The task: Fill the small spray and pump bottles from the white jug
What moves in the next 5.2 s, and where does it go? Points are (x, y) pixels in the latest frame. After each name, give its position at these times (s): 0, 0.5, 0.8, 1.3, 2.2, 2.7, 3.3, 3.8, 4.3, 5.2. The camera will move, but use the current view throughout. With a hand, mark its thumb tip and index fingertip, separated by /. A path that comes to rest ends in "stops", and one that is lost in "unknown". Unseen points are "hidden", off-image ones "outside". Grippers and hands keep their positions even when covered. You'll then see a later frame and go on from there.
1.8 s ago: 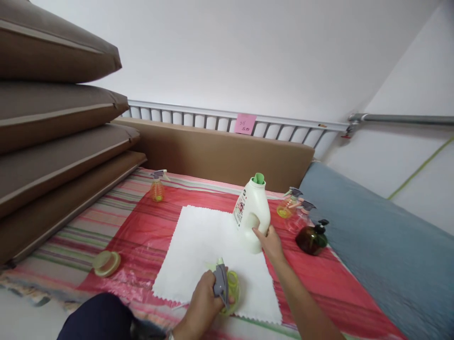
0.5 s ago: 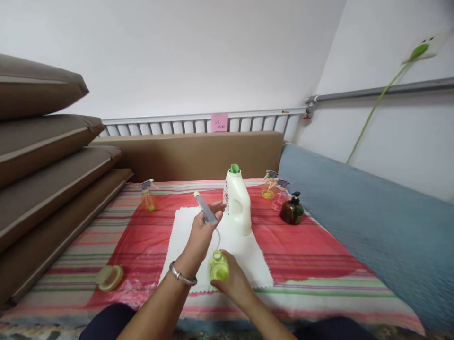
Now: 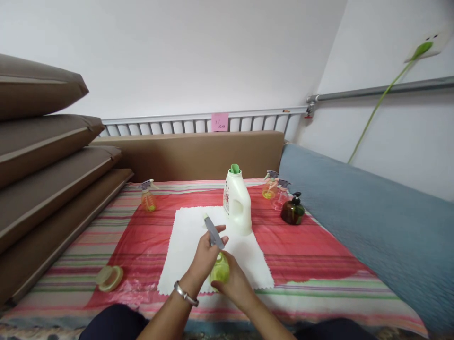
translucent yellow spray bottle: (220, 270) (224, 275) (224, 275) (226, 283) (220, 279) (222, 283) (222, 282) (221, 284) stops
grey trigger spray head: (214, 233) (217, 249) (217, 250) (219, 253) (221, 247) stops
left hand: (227, 237)/(225, 228) (228, 253)/(227, 249) (227, 254)/(227, 251) (230, 259)/(234, 253) (223, 252)/(228, 247) (221, 256)/(218, 237) (218, 254)/(221, 248) stops
right hand: (214, 282)/(219, 252) (215, 280)/(217, 255) (218, 281)/(217, 256) (226, 264)/(216, 253) (222, 261)/(219, 252) (220, 261)/(220, 253) (216, 261)/(215, 248) stops

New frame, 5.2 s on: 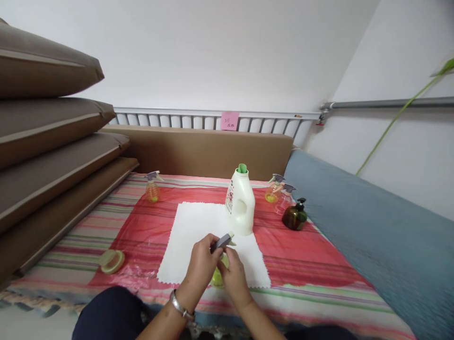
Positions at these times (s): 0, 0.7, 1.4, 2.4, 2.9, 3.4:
translucent yellow spray bottle: (218, 276) (217, 277) (218, 277) (225, 273) (231, 260) (250, 263)
grey trigger spray head: (222, 243) (222, 243) (221, 245) (229, 242) (243, 244) (267, 241)
left hand: (219, 251)/(224, 246) (219, 250)/(223, 247) (220, 258)/(216, 241) (231, 278)/(225, 255) unknown
right hand: (215, 256)/(218, 248) (214, 256)/(218, 247) (217, 255)/(217, 247) (224, 255)/(225, 247) (234, 253)/(236, 243) (263, 245)/(261, 239)

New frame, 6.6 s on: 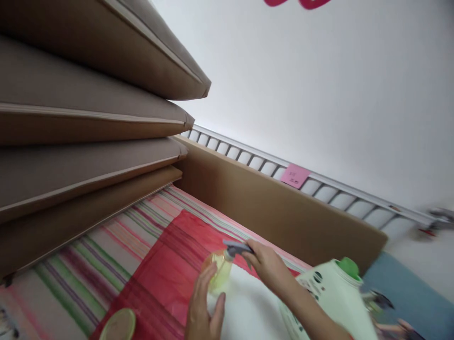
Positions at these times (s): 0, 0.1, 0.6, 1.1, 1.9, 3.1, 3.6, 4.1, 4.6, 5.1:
white detergent jug with green spout: (332, 304) (332, 304) (332, 304) (332, 304) (332, 304) (332, 304) (332, 304) (331, 319) outside hidden
translucent yellow spray bottle: (219, 273) (239, 325) outside outside outside outside outside outside outside outside
grey trigger spray head: (238, 248) (259, 304) hidden hidden outside outside outside outside outside outside
left hand: (219, 294)/(216, 268) (245, 334)/(236, 288) unknown
right hand: (244, 250)/(245, 256) (266, 307)/(263, 308) unknown

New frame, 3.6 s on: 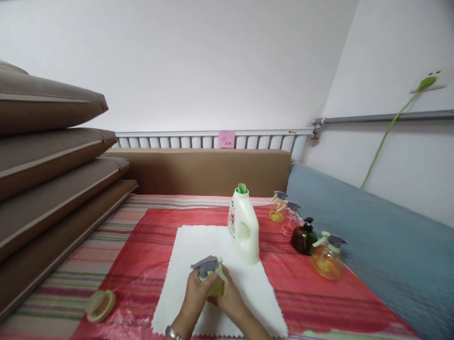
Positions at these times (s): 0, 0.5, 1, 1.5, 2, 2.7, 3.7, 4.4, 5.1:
white detergent jug with green spout: (243, 224) (243, 225) (265, 251) (302, 290) (302, 287) (300, 274) (294, 269) stops
grey trigger spray head: (207, 265) (210, 272) (216, 276) (219, 276) stops
left hand: (218, 274)/(216, 263) (216, 281)/(211, 259) (217, 287)/(212, 260) (219, 288)/(213, 261) stops

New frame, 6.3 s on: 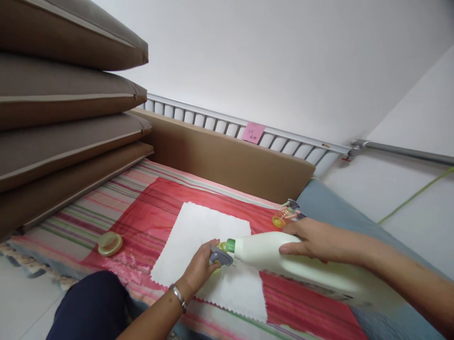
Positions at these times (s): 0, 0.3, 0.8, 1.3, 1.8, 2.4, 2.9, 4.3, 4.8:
white detergent jug with green spout: (307, 265) (306, 265) (306, 263) (305, 274) (292, 262) (241, 212) (229, 209) stops
grey trigger spray head: (221, 257) (221, 257) (221, 257) (220, 255) (217, 256) (216, 257) (215, 254) (271, 232) (231, 240)
right hand: (280, 246)/(295, 252) (281, 246)/(294, 251) (279, 246)/(293, 250) (285, 256)/(292, 262) (301, 253)/(299, 256) (242, 219)/(244, 223) (230, 223)/(230, 222) (273, 232)/(273, 231) (238, 241)/(236, 239)

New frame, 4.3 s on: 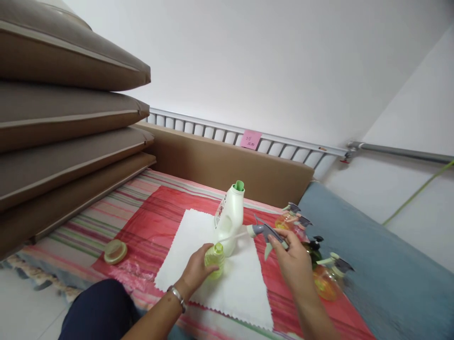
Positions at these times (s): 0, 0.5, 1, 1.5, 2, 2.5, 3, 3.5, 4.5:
grey trigger spray head: (268, 234) (232, 243) (229, 244) (225, 244) stops
left hand: (216, 268)/(215, 246) (217, 269)/(216, 247) (218, 268)/(216, 246) (218, 269)/(216, 246) (227, 251)/(226, 246) (227, 255)/(227, 245) (227, 258)/(225, 239) stops
right hand: (270, 233)/(271, 233) (238, 244)/(236, 243) (233, 250)/(228, 239) (231, 250)/(223, 238) (231, 252)/(222, 238) (231, 249)/(222, 237) stops

